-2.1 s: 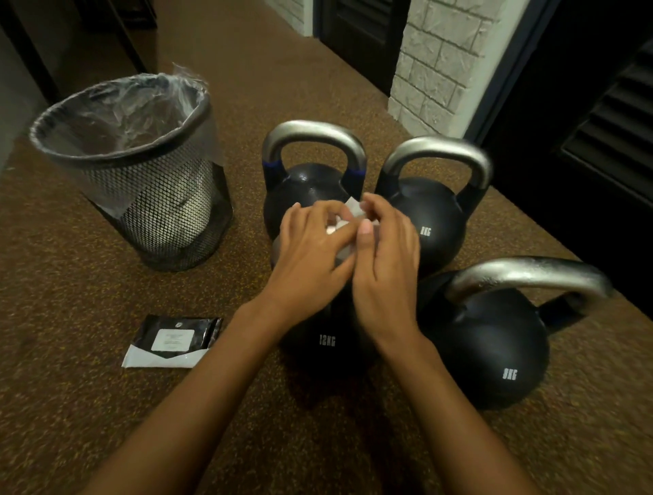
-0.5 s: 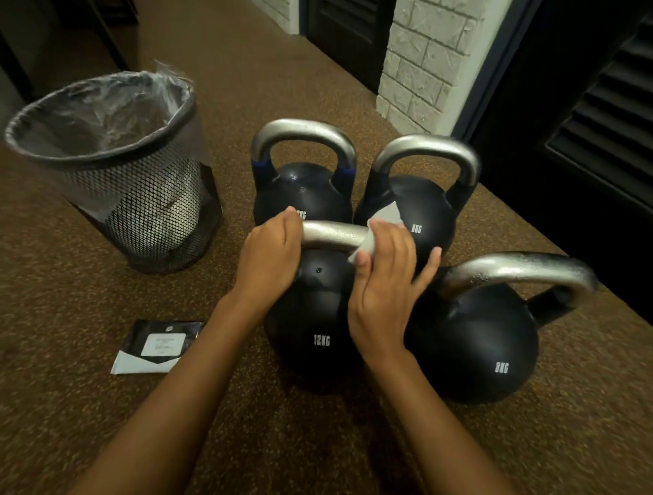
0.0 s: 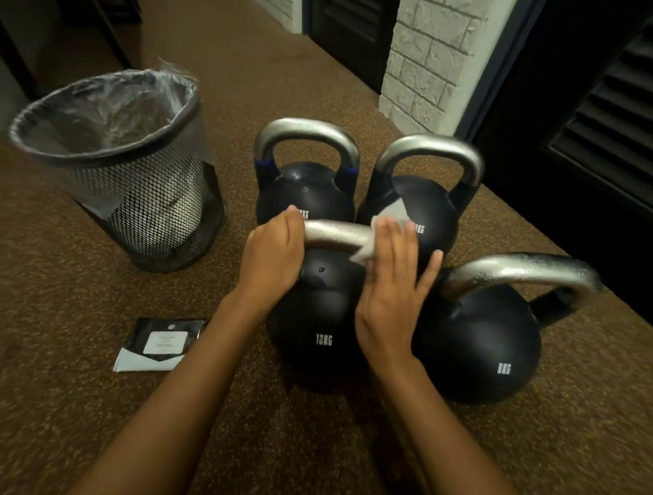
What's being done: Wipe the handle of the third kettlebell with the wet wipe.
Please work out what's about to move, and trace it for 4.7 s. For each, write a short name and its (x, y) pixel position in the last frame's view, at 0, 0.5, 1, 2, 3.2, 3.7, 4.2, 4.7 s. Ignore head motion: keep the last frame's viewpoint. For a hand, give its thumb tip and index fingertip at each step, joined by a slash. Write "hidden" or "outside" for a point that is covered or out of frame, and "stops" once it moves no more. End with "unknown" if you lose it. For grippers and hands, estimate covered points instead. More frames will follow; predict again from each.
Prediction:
white wet wipe: (382, 231) (383, 240) (391, 251) (355, 258) (403, 263) (347, 222) (334, 218) (344, 222)
right hand: (377, 266)/(386, 218) (400, 226)/(382, 228) (410, 244)/(389, 230) (343, 207)/(348, 219) (385, 269)/(409, 252) (350, 263)/(341, 221) (341, 256)/(326, 217) (335, 265)/(336, 218)

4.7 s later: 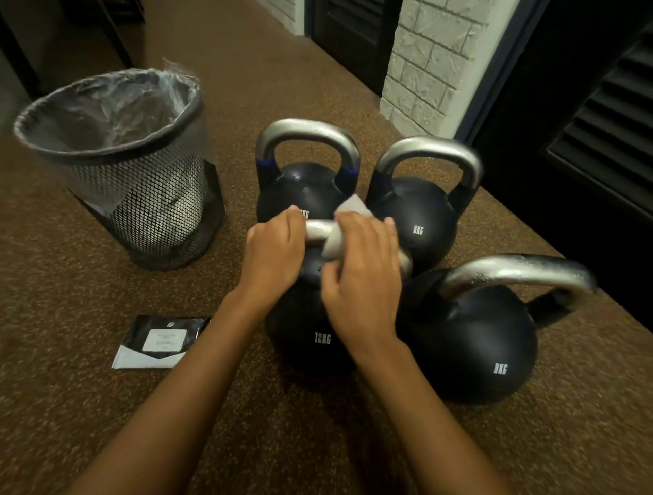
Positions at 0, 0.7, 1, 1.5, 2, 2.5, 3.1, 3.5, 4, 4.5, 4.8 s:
white wet wipe: (344, 221) (321, 226) (364, 254) (355, 236) (385, 224) (387, 247) (398, 260) (392, 254) (375, 241) (344, 227) (324, 220)
right hand: (334, 264)/(336, 218) (333, 212)/(333, 213) (359, 217)/(370, 240) (368, 220)/(356, 224) (393, 235)/(384, 230) (405, 245)/(392, 227) (389, 274)/(411, 253) (381, 263)/(398, 252) (372, 263)/(379, 235) (341, 252)/(349, 213) (327, 255)/(323, 213)

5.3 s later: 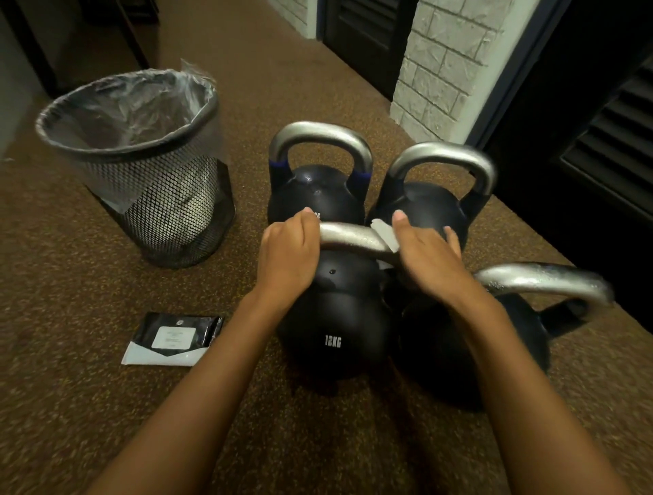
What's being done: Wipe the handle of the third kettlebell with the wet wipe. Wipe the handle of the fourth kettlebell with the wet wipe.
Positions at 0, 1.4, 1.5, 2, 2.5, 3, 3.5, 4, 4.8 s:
white wet wipe: (386, 239) (372, 232) (387, 242) (342, 227) (370, 230) (372, 243) (426, 220) (493, 227) (478, 280)
left hand: (306, 205)/(318, 228) (307, 205)/(317, 227) (307, 204)/(317, 229) (309, 207)/(318, 233) (311, 205)/(319, 229) (312, 205)/(320, 223) (436, 196)/(409, 235) (484, 220)/(488, 206) (471, 282)/(486, 273)
right hand: (399, 218)/(385, 221) (363, 257)/(371, 225) (381, 262)/(393, 230) (352, 257)/(343, 218) (368, 261)/(366, 221) (374, 264)/(361, 217) (429, 236)/(417, 198) (518, 245)/(519, 196) (569, 284)/(553, 250)

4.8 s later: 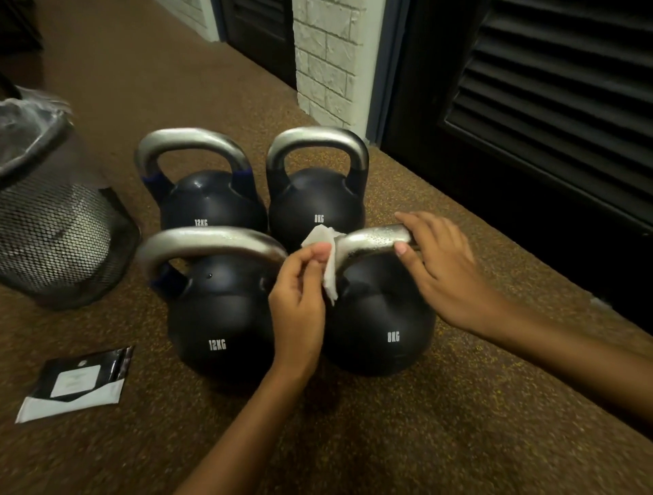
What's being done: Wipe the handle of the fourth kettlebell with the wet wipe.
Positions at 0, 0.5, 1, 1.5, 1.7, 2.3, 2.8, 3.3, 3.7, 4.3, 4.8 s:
white wet wipe: (324, 255) (331, 257) (334, 262) (343, 260) (355, 257) (342, 255) (329, 268) (346, 252) (334, 258) (362, 239) (370, 234)
left hand: (318, 258)/(331, 246) (341, 268)/(330, 242) (326, 271)/(325, 237) (330, 227)/(353, 236) (350, 216)/(355, 247) (341, 266)/(333, 236) (347, 275)/(322, 267) (361, 263)/(343, 242) (332, 253)/(334, 233) (352, 214)/(363, 224) (360, 215)/(362, 230)

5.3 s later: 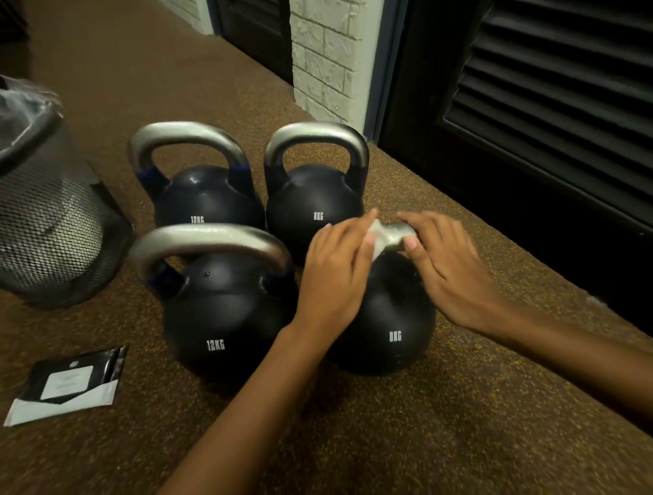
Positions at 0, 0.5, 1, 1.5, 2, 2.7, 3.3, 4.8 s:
white wet wipe: (377, 237) (373, 238) (346, 256) (332, 268) (337, 247) (389, 231) (413, 229) (340, 261)
left hand: (370, 235)/(376, 208) (379, 252)/(376, 226) (358, 261)/(343, 236) (349, 274)/(328, 247) (336, 249)/(339, 221) (377, 218)/(378, 227) (395, 220)/(390, 229) (358, 266)/(328, 226)

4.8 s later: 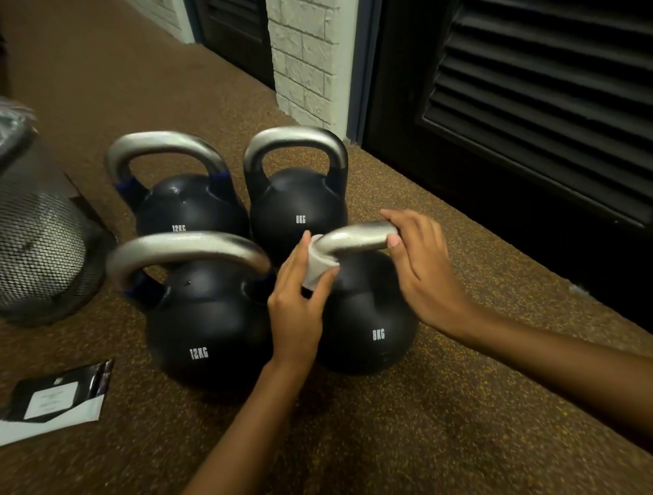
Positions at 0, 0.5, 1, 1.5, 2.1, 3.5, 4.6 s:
white wet wipe: (318, 262) (323, 256) (325, 256) (346, 248) (363, 235) (387, 233) (362, 231)
left hand: (336, 267)/(304, 229) (317, 223)/(337, 248) (317, 223)/(336, 245) (339, 251)/(339, 219) (386, 236)/(336, 166) (343, 224)/(345, 237) (351, 222)/(348, 233)
right hand: (394, 232)/(383, 209) (394, 232)/(382, 211) (393, 233)/(383, 211) (394, 233)/(383, 210) (394, 220)/(383, 192) (396, 230)/(381, 212) (364, 209)/(363, 231)

